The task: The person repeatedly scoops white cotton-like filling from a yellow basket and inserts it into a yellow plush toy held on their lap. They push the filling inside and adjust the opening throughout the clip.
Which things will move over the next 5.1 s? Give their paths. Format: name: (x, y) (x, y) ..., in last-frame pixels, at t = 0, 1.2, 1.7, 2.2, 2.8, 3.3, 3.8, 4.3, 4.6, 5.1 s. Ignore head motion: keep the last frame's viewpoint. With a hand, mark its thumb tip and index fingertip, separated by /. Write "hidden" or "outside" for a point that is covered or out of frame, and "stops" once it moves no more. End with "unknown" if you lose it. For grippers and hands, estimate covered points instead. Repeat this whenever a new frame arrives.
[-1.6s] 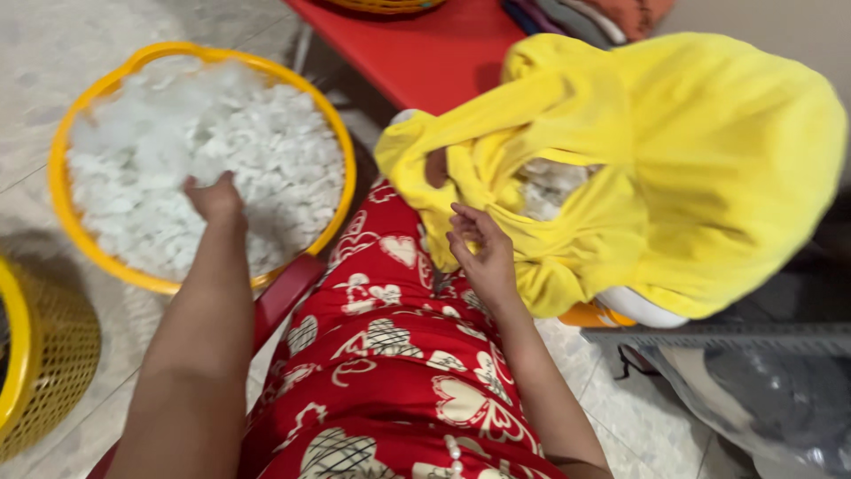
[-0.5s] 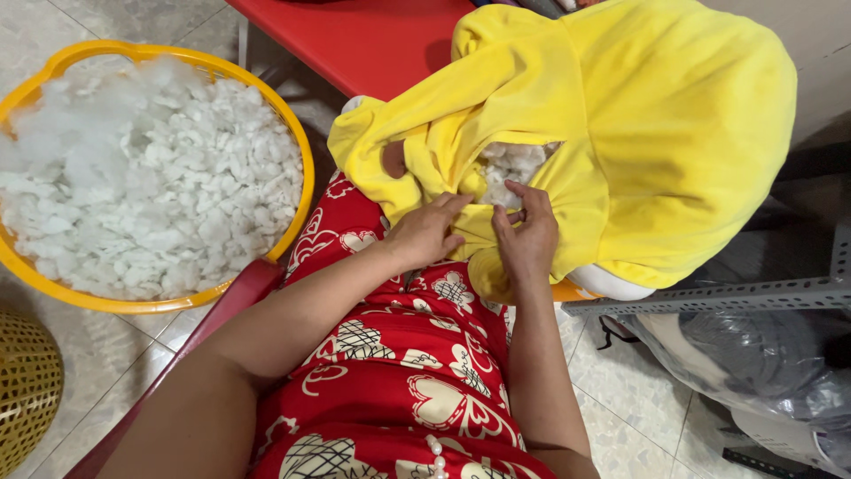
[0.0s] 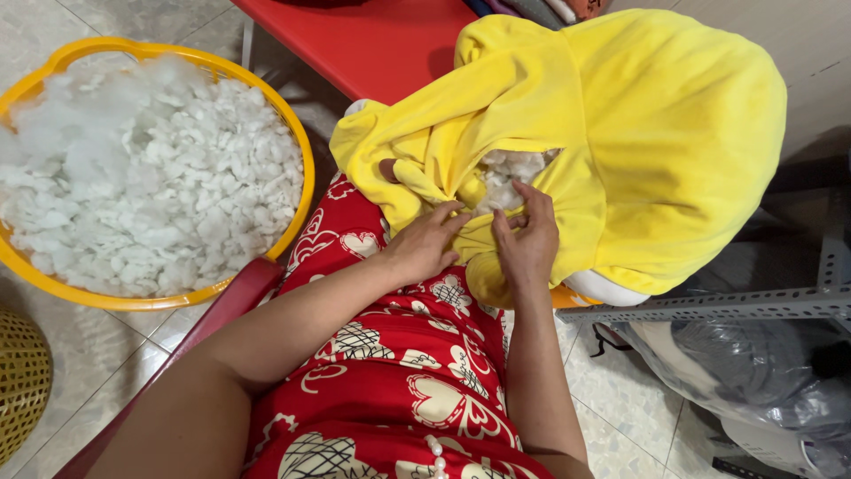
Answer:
yellow plush toy: (578, 157) (582, 149) (581, 152) (565, 153) (553, 161) (550, 154) (544, 159) (547, 159) (550, 156) (551, 153)
left hand: (456, 256)/(468, 213) (355, 176)/(347, 158) (345, 199)/(343, 175) (367, 183)/(363, 164) (439, 179)/(435, 156) (432, 208)/(427, 155) (431, 205)/(420, 145) (432, 217)/(432, 175) (432, 228)/(439, 190) (431, 229)/(438, 197)
right hand: (495, 215)/(514, 183) (428, 285)/(424, 249) (434, 262)/(435, 237) (411, 272)/(407, 244) (439, 236)/(465, 187) (442, 232)/(475, 183) (449, 203)/(455, 173) (459, 216)/(479, 181) (454, 216)/(474, 188) (458, 227)/(482, 196)

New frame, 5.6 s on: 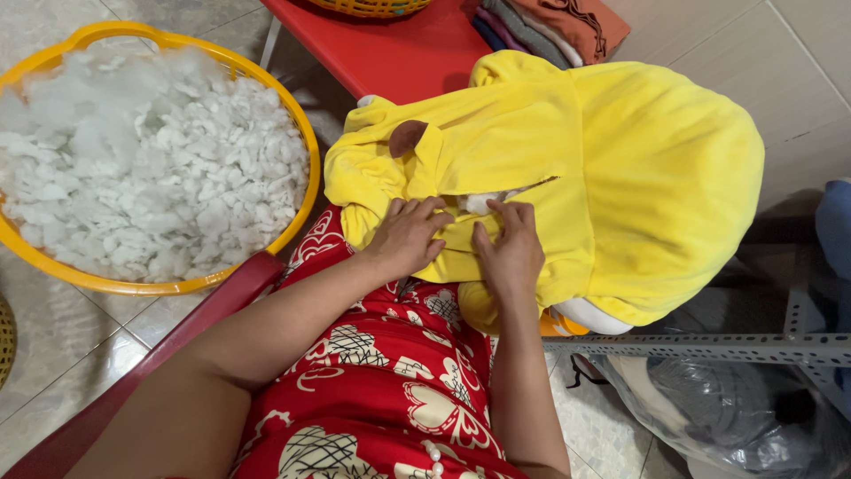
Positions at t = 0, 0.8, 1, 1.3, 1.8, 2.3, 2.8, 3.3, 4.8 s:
yellow plush toy: (564, 184) (558, 183) (562, 185) (558, 187) (559, 188) (560, 187) (561, 187) (557, 189) (561, 200)
tuft of white stuffing: (477, 204) (477, 210) (477, 208) (476, 210) (475, 209) (471, 209) (455, 213) (438, 206) hidden
left hand: (442, 246)/(450, 219) (468, 220)/(470, 212) (464, 221)/(470, 204) (461, 224)/(475, 198) (457, 213)/(468, 196) (458, 231)/(455, 195) (462, 220)/(451, 202) (440, 207)/(434, 200) (229, 161)/(199, 153)
right hand: (476, 230)/(490, 206) (474, 223)/(484, 206) (476, 220)/(487, 205) (476, 227)/(480, 219) (477, 230)/(478, 224) (475, 232)/(476, 218) (475, 238)/(465, 200) (471, 243)/(466, 203) (433, 243)/(441, 200)

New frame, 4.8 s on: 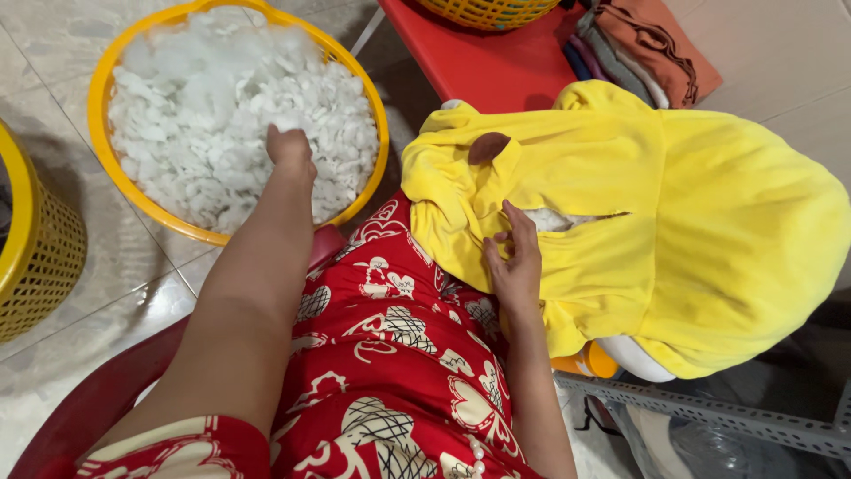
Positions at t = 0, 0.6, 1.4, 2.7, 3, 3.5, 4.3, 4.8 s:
yellow plush toy: (625, 226) (625, 226) (640, 220) (617, 183) (614, 184) (613, 186) (645, 219) (627, 219)
left hand: (297, 127)/(270, 114) (315, 161)/(308, 149) (272, 133)/(229, 96) (362, 149)/(363, 115) (339, 173)/(346, 150) (352, 165)/(357, 138) (507, 231)/(534, 199) (481, 259)/(492, 237)
right hand: (485, 243)/(504, 203) (494, 246)/(509, 208) (515, 240)/(524, 209) (465, 222)/(464, 196) (467, 227)/(465, 199) (464, 224)/(463, 200) (497, 279)/(519, 247) (497, 266)/(522, 231)

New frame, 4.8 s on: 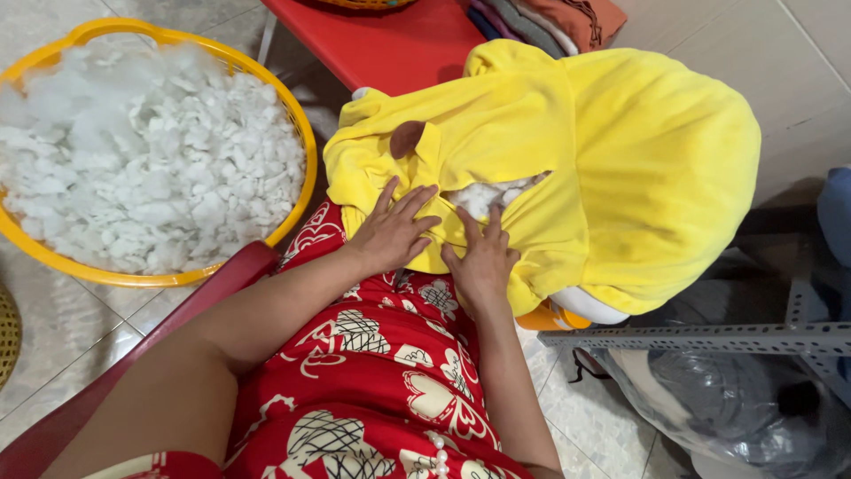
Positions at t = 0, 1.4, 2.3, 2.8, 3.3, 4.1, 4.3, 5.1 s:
tuft of white stuffing: hidden (445, 207) (413, 203) (250, 111) hidden hidden hidden hidden
left hand: (428, 244)/(436, 219) (439, 212)/(432, 186) (425, 206)/(426, 201) (274, 113)/(267, 101) (199, 187)/(150, 158) (237, 176)/(216, 142) (222, 181)/(194, 155) (426, 212)/(429, 163)
right hand: (444, 248)/(461, 208) (435, 254)/(445, 219) (438, 243)/(450, 212) (443, 243)/(452, 216) (447, 238)/(453, 209) (451, 239)/(455, 211) (453, 237)/(458, 210) (458, 219)/(477, 191)

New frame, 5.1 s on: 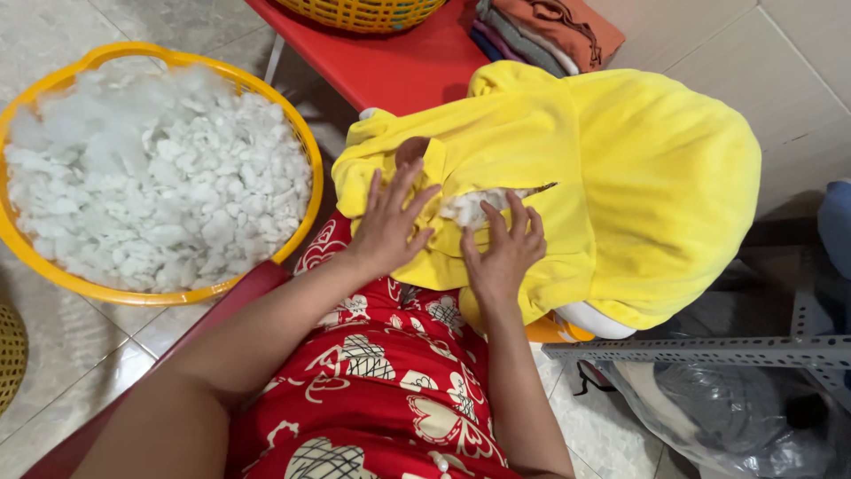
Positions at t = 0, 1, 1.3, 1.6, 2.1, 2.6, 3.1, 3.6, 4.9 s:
yellow plush toy: (564, 193) (567, 195) (563, 194) (569, 191) (561, 194) (556, 185) (556, 188) (548, 191) (536, 184)
tuft of white stuffing: hidden (443, 220) (439, 218) (430, 213) (202, 129) hidden hidden hidden hidden
left hand: (434, 229)/(437, 180) (448, 233)/(443, 206) (444, 219)/(449, 211) (424, 211)/(428, 205) (208, 132)/(204, 124) (227, 268)/(237, 233) (241, 261)/(232, 232) (262, 256)/(270, 225) (232, 196)/(214, 162)
right hand: (466, 234)/(484, 207) (449, 242)/(452, 232) (451, 239)/(464, 210) (457, 234)/(459, 204) (470, 239)/(472, 212) (472, 241)/(481, 210) (472, 242)/(483, 210) (482, 245)/(483, 215) (440, 232)/(438, 206)

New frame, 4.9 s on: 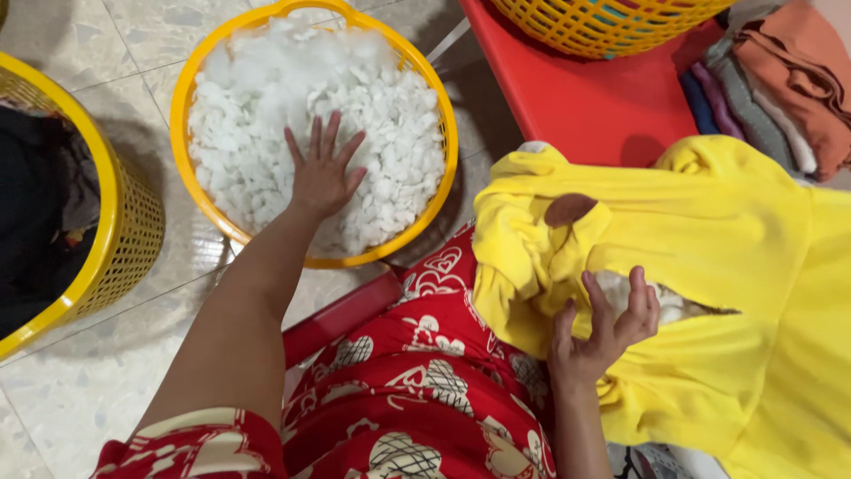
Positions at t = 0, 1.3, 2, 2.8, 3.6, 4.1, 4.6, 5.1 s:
yellow plush toy: (718, 306) (737, 307) (734, 325) (733, 324) (747, 338) (720, 328) (728, 324) (765, 333)
tuft of white stuffing: hidden hidden (650, 318) (644, 325) (540, 206) (314, 152) hidden hidden
left hand: (364, 172)/(360, 135) (474, 188)/(491, 140) (569, 307)/(606, 273) (558, 303)/(597, 267) (538, 220)/(539, 206) (327, 168)/(323, 163) (334, 191)/(337, 185) (351, 154)/(341, 144)
right hand: (572, 302)/(583, 277) (551, 306)/(564, 277) (643, 332)/(667, 319) (638, 340)/(652, 330) (548, 327)/(553, 310) (508, 331)/(507, 311) (508, 331)/(507, 310) (566, 331)/(572, 315)

